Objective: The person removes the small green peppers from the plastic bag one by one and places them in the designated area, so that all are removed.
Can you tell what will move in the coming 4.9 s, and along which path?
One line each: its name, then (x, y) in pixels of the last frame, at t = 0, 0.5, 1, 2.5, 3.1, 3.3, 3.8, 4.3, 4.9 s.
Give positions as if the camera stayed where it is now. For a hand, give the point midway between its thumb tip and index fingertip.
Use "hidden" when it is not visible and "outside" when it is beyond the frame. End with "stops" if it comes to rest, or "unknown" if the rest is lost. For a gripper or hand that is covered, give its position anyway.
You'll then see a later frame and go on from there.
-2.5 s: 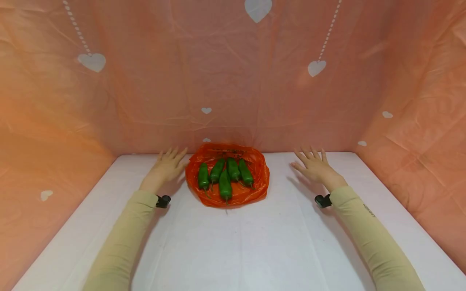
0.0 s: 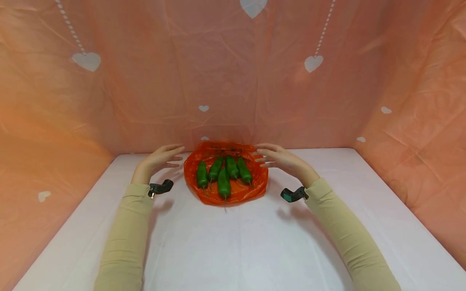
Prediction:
left hand: (179, 148) (181, 152) (184, 155) (186, 163) stops
right hand: (253, 150) (249, 155) (245, 158) (241, 167) stops

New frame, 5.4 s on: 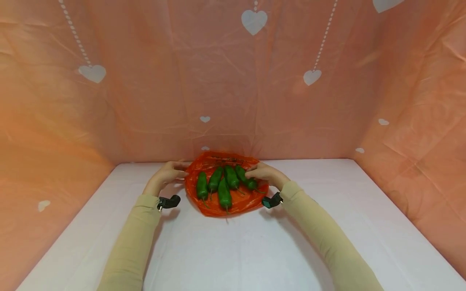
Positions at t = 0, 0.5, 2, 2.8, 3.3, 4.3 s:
small green pepper: (245, 178) (244, 175) (256, 149) (271, 149) (277, 155) (279, 168)
right hand: (241, 177) (241, 174) (255, 150) (270, 150) (277, 156) (278, 169)

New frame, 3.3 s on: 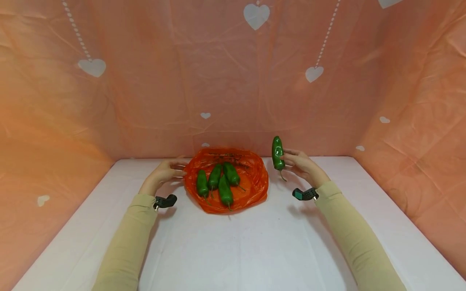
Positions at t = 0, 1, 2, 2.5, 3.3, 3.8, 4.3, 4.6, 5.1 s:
small green pepper: (277, 153) (280, 166) (281, 170) (280, 172) (278, 168) stops
right hand: (277, 154) (279, 166) (279, 170) (279, 171) (281, 170) (285, 164) (285, 156) (280, 153) (274, 152)

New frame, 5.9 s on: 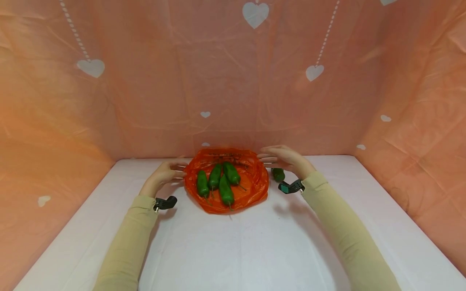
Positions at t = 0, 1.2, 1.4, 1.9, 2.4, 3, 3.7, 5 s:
right hand: (258, 150) (238, 163) (237, 163) (235, 165) (234, 168) (230, 172) stops

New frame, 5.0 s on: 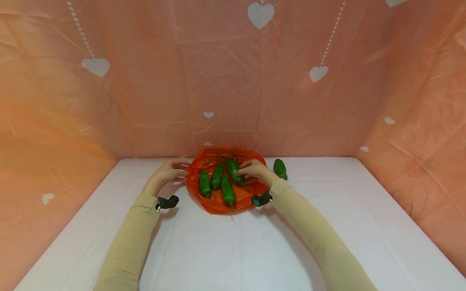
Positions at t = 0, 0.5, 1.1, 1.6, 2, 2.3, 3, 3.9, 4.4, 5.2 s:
small green pepper: (235, 171) (233, 169) (238, 161) (252, 156) (265, 152) (275, 150) (289, 153) (296, 162) (291, 165) (289, 158)
right hand: (233, 171) (232, 170) (238, 162) (251, 159) (264, 155) (273, 153) (288, 159) (295, 171) stops

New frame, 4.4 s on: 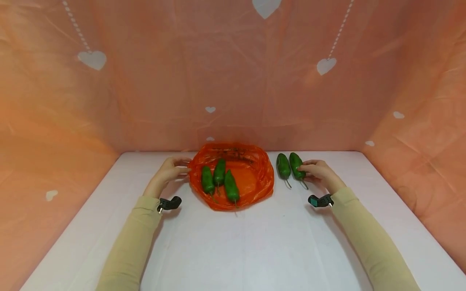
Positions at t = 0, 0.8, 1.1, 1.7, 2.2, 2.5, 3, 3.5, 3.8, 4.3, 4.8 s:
right hand: (296, 168) (296, 167) (299, 167) (303, 160) (302, 151) (296, 147) (285, 147) (269, 154) (259, 159) (249, 165) (241, 169)

